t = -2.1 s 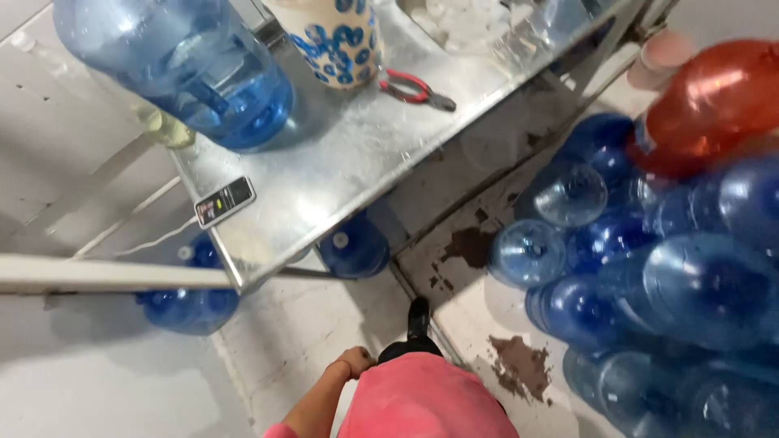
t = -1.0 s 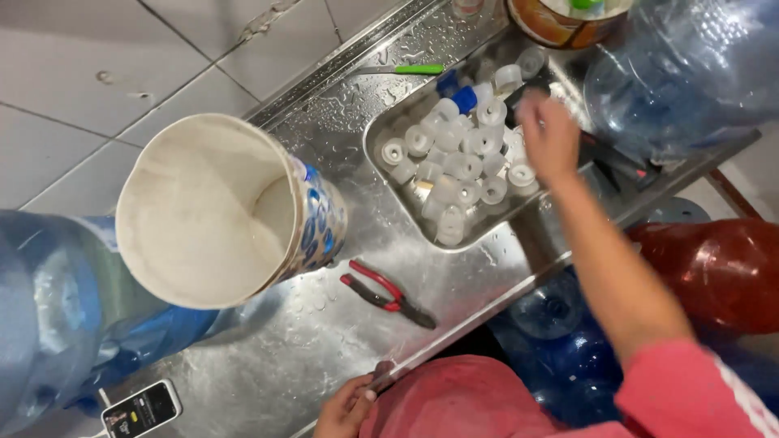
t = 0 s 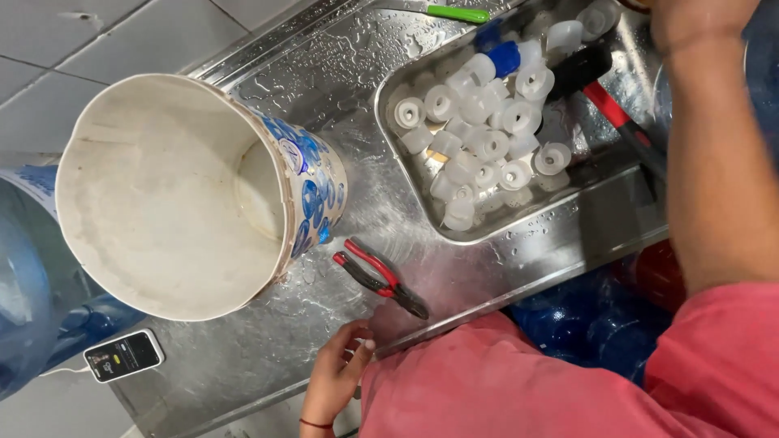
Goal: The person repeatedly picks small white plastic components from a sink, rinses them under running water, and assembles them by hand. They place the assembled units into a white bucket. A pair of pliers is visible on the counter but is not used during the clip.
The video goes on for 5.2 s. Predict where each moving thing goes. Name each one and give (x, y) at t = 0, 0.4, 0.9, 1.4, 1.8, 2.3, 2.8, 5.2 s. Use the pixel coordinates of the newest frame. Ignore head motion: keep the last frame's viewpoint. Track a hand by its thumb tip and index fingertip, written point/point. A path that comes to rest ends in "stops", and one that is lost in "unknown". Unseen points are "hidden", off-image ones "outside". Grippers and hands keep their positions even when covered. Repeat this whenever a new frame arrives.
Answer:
white plastic cap with teal centre: (519, 118) (519, 123) (417, 280) (297, 368) (284, 397) (279, 423) outside (306, 164)
left hand: (371, 342)/(372, 326) (380, 341)/(381, 320) (385, 367)/(372, 304) (281, 334)/(306, 333) (300, 364)/(317, 370) (296, 434)/(264, 426) outside (389, 300)/(379, 287)

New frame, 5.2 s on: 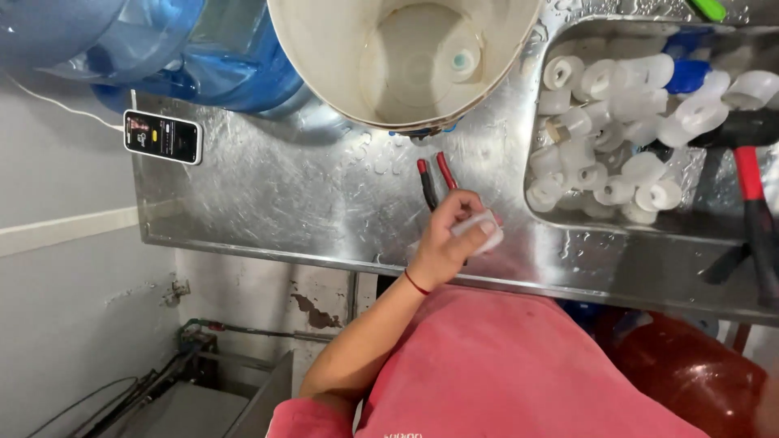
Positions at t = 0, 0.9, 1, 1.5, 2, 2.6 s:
white plastic cap: (478, 231) (401, 263) (396, 268) (405, 271) (396, 256) (334, 144)
left hand: (489, 226)/(480, 210) (405, 241)/(401, 266) (403, 242)/(399, 274) (410, 236)/(415, 270) (395, 242)/(395, 258) (412, 190)/(303, 125)
right hand: (710, 165)/(704, 168) (380, 277)/(384, 228) (374, 281)/(374, 234) (385, 282)/(383, 240) (378, 261)/(386, 239) (526, 259)/(531, 245)

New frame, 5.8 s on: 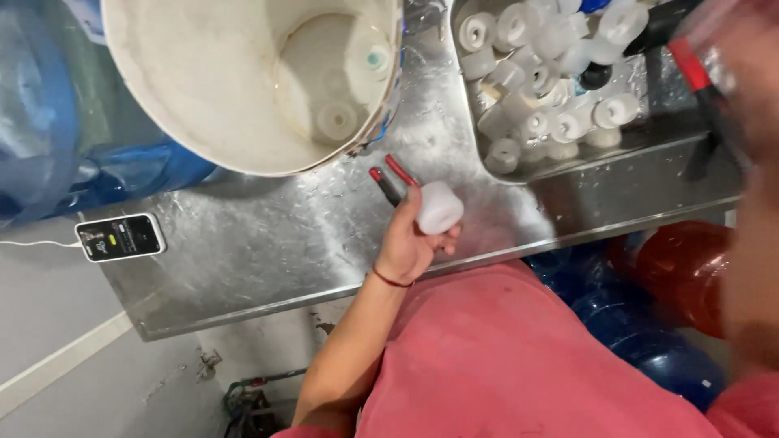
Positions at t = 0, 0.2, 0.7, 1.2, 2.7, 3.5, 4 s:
white plastic cap: (438, 208) (433, 206) (418, 232) (417, 240) (745, 239) (489, 264) (676, 279)
left hand: (414, 189)/(449, 201) (412, 185)/(436, 204) (395, 222)/(409, 244) (404, 287)/(372, 273) (445, 313)/(440, 285) (468, 316)/(511, 306) (407, 290)/(417, 268)
right hand: (611, 100)/(624, 84) (446, 231)/(450, 224) (382, 262)/(382, 227) (451, 245)/(462, 218) outside/(769, 228) (533, 300)/(504, 257) (699, 315)/(719, 277)

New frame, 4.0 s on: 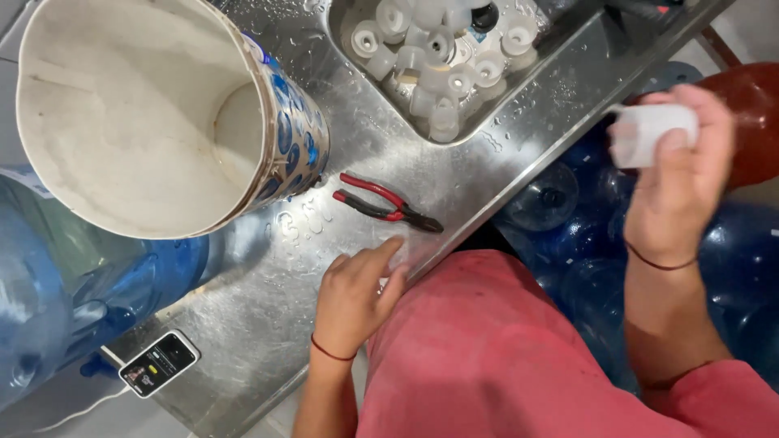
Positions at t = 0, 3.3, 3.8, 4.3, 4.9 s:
white plastic cap: (654, 134) hidden (249, 78) hidden hidden
left hand: (406, 266)/(406, 242) (457, 216)/(439, 205) (457, 224)/(442, 213) (435, 211)/(419, 184) (387, 264)/(374, 246)

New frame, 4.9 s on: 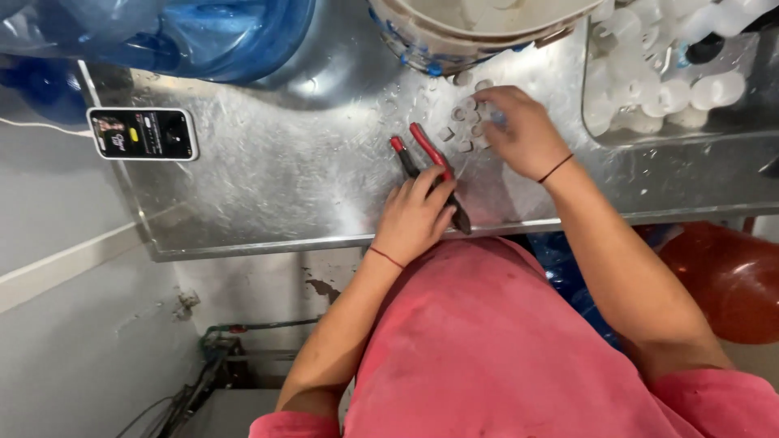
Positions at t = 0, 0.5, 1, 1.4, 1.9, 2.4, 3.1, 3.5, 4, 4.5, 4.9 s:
white plastic cap: (598, 116) (598, 116) (598, 116) (598, 116) (598, 116) (599, 112) (596, 148) (575, 179) (513, 188) (551, 152) outside
left hand: (451, 207)/(451, 181) (483, 132)/(494, 100) (466, 128)/(477, 102) (476, 139)/(483, 116) (542, 163)/(550, 135) (624, 127)/(635, 107) (666, 104)/(678, 113) (622, 136)/(613, 167) (547, 159)/(533, 177) (670, 199)/(623, 165) (692, 167)/(679, 116)
right hand: (489, 125)/(476, 94) (512, 121)/(502, 97) (493, 116)/(486, 95) (513, 120)/(507, 95) (549, 160)/(538, 135) (676, 194)/(681, 174) (687, 150)/(693, 137) (634, 179)/(626, 120) (536, 188)/(539, 160) (606, 207)/(617, 180) (646, 150)/(650, 131)

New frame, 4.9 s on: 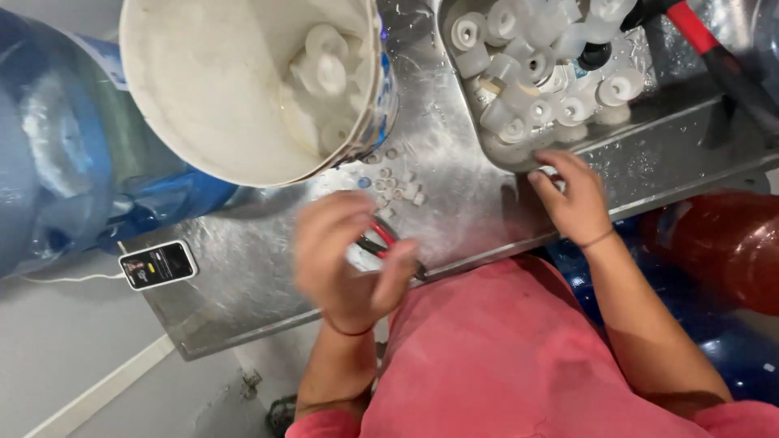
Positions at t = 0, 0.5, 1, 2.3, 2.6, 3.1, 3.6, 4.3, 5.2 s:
white plastic cap: (540, 111) (540, 129) (374, 236) (414, 251) (341, 223) hidden hidden (328, 127) (328, 127)
white plastic cap: (572, 109) (572, 109) (572, 109) (572, 109) (572, 109) (576, 105) (507, 172) (371, 233) (423, 223)
left hand: (414, 246)/(368, 225) (522, 206)/(511, 176) (400, 237)/(376, 238) (449, 270)/(411, 241) (418, 242)/(308, 222) (544, 202)/(511, 164) (512, 189)/(497, 143) (348, 229)/(367, 233) (427, 213)/(418, 217)
right hand: (532, 176)/(533, 158) (546, 141)/(548, 143) (416, 182)/(398, 176) (479, 218)/(489, 181) (520, 215)/(524, 187) (578, 119)/(585, 88) (500, 186)/(490, 138) (407, 194)/(391, 175) (424, 234)/(420, 187)

